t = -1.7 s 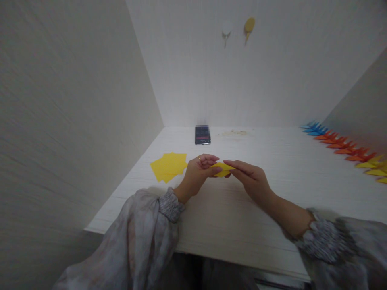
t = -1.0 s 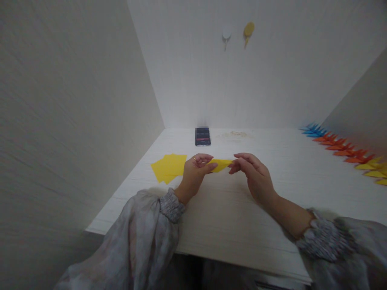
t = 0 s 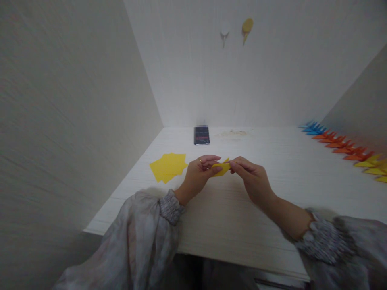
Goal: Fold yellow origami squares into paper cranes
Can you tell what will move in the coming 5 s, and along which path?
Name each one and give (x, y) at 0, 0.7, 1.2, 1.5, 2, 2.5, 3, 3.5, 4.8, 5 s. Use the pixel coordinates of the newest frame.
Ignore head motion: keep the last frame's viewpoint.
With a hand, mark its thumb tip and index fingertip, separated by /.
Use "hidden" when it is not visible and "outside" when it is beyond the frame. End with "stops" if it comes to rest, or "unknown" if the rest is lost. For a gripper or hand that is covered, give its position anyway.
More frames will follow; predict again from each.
folded yellow origami paper: (222, 168) (218, 172) (219, 177) (221, 180) (217, 182) (213, 180) (217, 171) (225, 176) stops
left hand: (222, 168)/(220, 159) (222, 170)/(218, 160) (219, 177)/(218, 170) (220, 179)/(223, 180) (217, 192)/(222, 176) (207, 190)/(212, 175) (221, 176)/(218, 167) (223, 174)/(221, 169) stops
right hand: (233, 164)/(230, 172) (228, 164)/(226, 166) (227, 172)/(229, 181) (229, 176)/(223, 170) (223, 192)/(214, 177) (223, 184)/(215, 176) (227, 174)/(223, 174) (228, 173)/(224, 174) (227, 177)/(221, 174) (227, 177)/(223, 176)

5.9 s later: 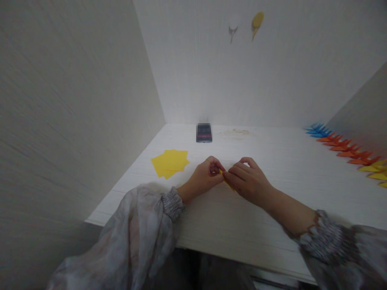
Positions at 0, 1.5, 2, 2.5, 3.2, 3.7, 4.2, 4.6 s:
folded yellow origami paper: (225, 177) (224, 168) (222, 172) (224, 176) stops
left hand: (224, 176)/(221, 169) (225, 173)/(221, 163) (226, 175)/(218, 156) (226, 177)/(221, 168) (227, 179)/(222, 172) stops
right hand: (227, 176)/(225, 177) (225, 172)/(228, 166) (225, 175)/(226, 170) (227, 175)/(224, 171) (229, 175)/(225, 176) (231, 176)/(229, 173) (234, 180)/(232, 180) (231, 178)/(231, 179)

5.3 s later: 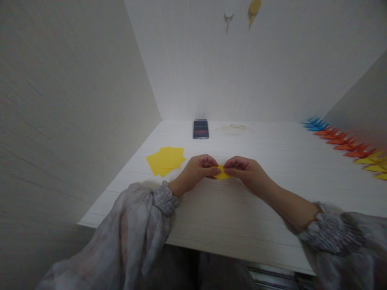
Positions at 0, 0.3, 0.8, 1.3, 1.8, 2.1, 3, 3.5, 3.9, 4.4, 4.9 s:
left hand: (223, 171)/(216, 166) (222, 171)/(216, 167) (223, 172)/(212, 162) (222, 169)/(213, 160) (223, 174)/(213, 162) (223, 176)/(215, 165) (223, 169)/(211, 159) stops
right hand: (225, 171)/(226, 168) (224, 171)/(226, 168) (222, 171)/(225, 165) (224, 170)/(231, 159) (225, 173)/(229, 160) (224, 172)/(227, 163) (223, 178)/(223, 174) (222, 173)/(223, 174) (224, 170)/(225, 172) (224, 170)/(227, 171) (224, 171)/(229, 170)

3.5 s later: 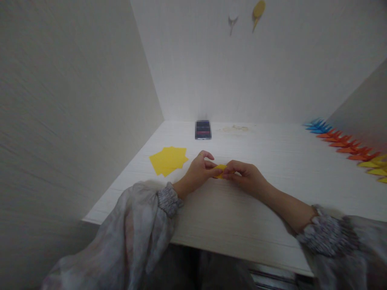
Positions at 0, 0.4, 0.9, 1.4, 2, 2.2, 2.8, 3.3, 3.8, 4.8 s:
folded yellow origami paper: (221, 170) (222, 170) (222, 168) (223, 168) (223, 169) (222, 170) (225, 173) (224, 177) (223, 180) (222, 177)
left hand: (224, 170)/(211, 160) (223, 170)/(213, 160) (224, 172)/(214, 161) (223, 174)/(214, 161) (226, 177)/(216, 163) (225, 177)/(215, 163) (226, 181)/(218, 165) (225, 177)/(218, 164) (226, 179)/(218, 165) (222, 182)/(221, 181)
right hand: (224, 175)/(225, 176) (225, 172)/(226, 174) (225, 173)/(229, 174) (226, 173)/(230, 172) (226, 173)/(231, 163) (226, 173)/(229, 164) (230, 176)/(230, 164) (228, 177)/(228, 166) (227, 175)/(226, 166) (230, 179)/(223, 181)

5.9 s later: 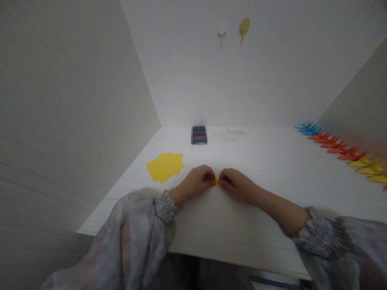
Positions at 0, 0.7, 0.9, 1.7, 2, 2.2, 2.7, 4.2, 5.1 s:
folded yellow origami paper: (217, 182) (217, 180) (219, 186) (215, 189) (213, 191) (213, 191) (217, 190) (216, 189) (218, 168)
left hand: (214, 183)/(215, 180) (212, 182)/(212, 171) (212, 179)/(214, 178) (218, 185)/(219, 182) (217, 187)/(216, 181) (216, 188)/(216, 181) (220, 192)/(218, 181) (217, 197)/(219, 180) (221, 179)/(214, 160)
right hand: (220, 182)/(221, 184) (220, 183)/(218, 178) (218, 183)/(217, 178) (220, 191)/(219, 193) (219, 190)/(218, 192) (219, 188)/(218, 191) (221, 188)/(221, 190) (222, 188)/(221, 184) (224, 173)/(227, 173)

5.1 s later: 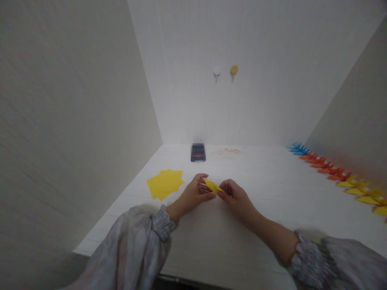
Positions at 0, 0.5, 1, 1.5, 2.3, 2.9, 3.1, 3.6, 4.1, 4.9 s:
left hand: (215, 197)/(209, 178) (218, 191)/(207, 179) (217, 190)/(212, 181) (218, 190)/(215, 181) (216, 191)/(214, 187) (217, 193)/(212, 186) (217, 192)/(210, 183) (216, 192)/(210, 181) (216, 192)/(204, 180) (215, 189)/(205, 182)
right hand: (218, 191)/(221, 192) (217, 189)/(220, 188) (220, 188)/(222, 184) (221, 188)/(222, 181) (221, 192)/(220, 189) (218, 192)/(220, 186) (217, 192)/(219, 189) (217, 191)/(219, 194) (216, 192)/(219, 193) (217, 191)/(218, 190)

